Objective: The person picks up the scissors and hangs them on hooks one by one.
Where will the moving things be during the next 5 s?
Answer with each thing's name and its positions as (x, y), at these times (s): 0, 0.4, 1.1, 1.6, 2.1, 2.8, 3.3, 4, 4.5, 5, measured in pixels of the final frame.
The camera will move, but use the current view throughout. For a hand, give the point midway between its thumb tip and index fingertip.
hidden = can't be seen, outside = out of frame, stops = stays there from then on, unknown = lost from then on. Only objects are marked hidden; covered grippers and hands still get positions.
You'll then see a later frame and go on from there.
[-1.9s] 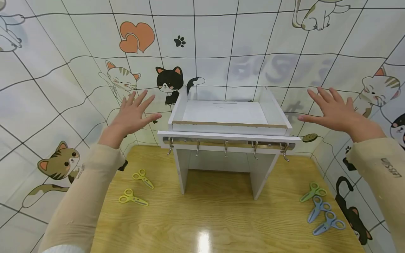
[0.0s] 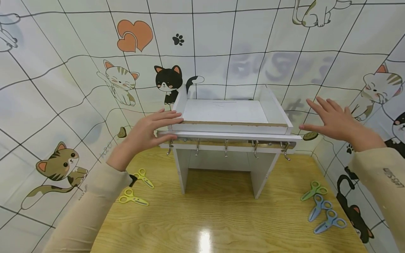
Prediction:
right hand: (307, 112) (307, 116) (313, 132) (316, 147) (322, 164) (327, 191) (337, 208) (334, 227) (334, 229) (328, 228)

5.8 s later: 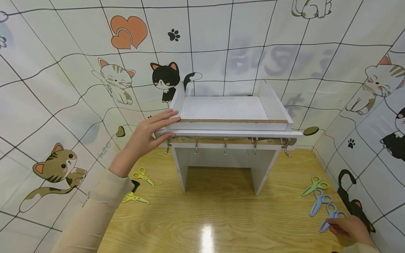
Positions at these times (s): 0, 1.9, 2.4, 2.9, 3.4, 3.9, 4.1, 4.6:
blue scissors: (332, 218) (334, 180) (327, 170) (314, 167) (302, 167) (292, 168) (290, 168) (286, 169)
right hand: (331, 225) (334, 186) (329, 176) (317, 173) (307, 176) (299, 178) (298, 178) (295, 178)

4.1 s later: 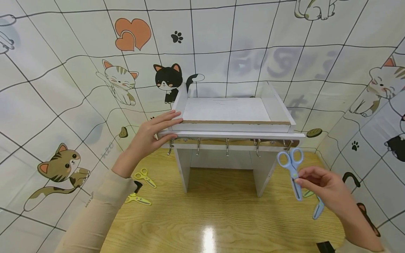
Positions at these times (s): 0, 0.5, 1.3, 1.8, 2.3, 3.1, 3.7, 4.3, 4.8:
blue scissors: (293, 170) (289, 170) (285, 169) (281, 163) stops
right hand: (300, 180) (297, 180) (292, 179) (298, 177) (307, 183) (324, 194) (333, 202) (329, 211) (323, 213)

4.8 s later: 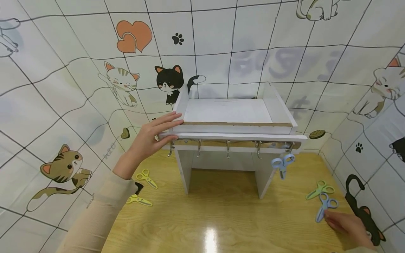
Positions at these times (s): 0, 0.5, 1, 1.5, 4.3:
blue scissors: (325, 207) (325, 207) (326, 208) (326, 209) (328, 162)
right hand: (326, 216) (328, 220) (328, 221) (329, 223) (330, 176)

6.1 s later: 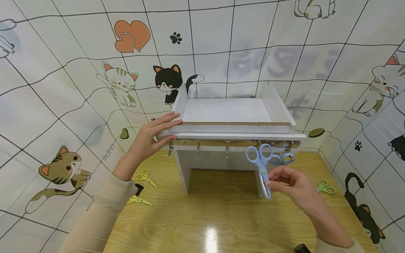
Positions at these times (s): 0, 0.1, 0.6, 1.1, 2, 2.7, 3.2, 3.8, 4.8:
blue scissors: (262, 169) (261, 168) (257, 169) (256, 169) (254, 172) (254, 168) (253, 164) stops
right hand: (270, 182) (269, 182) (265, 182) (263, 182) (261, 184) (269, 187) (281, 190) (299, 187) (317, 179)

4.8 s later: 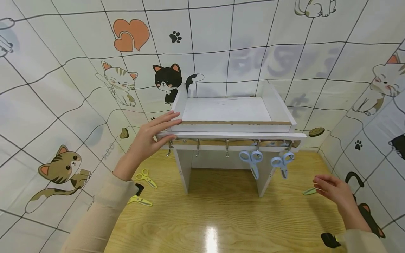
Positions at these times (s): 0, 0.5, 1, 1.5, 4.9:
green scissors: (311, 190) (311, 190) (311, 190) (317, 190) (343, 161)
right hand: (317, 179) (321, 182) (321, 192) (319, 191) (346, 153)

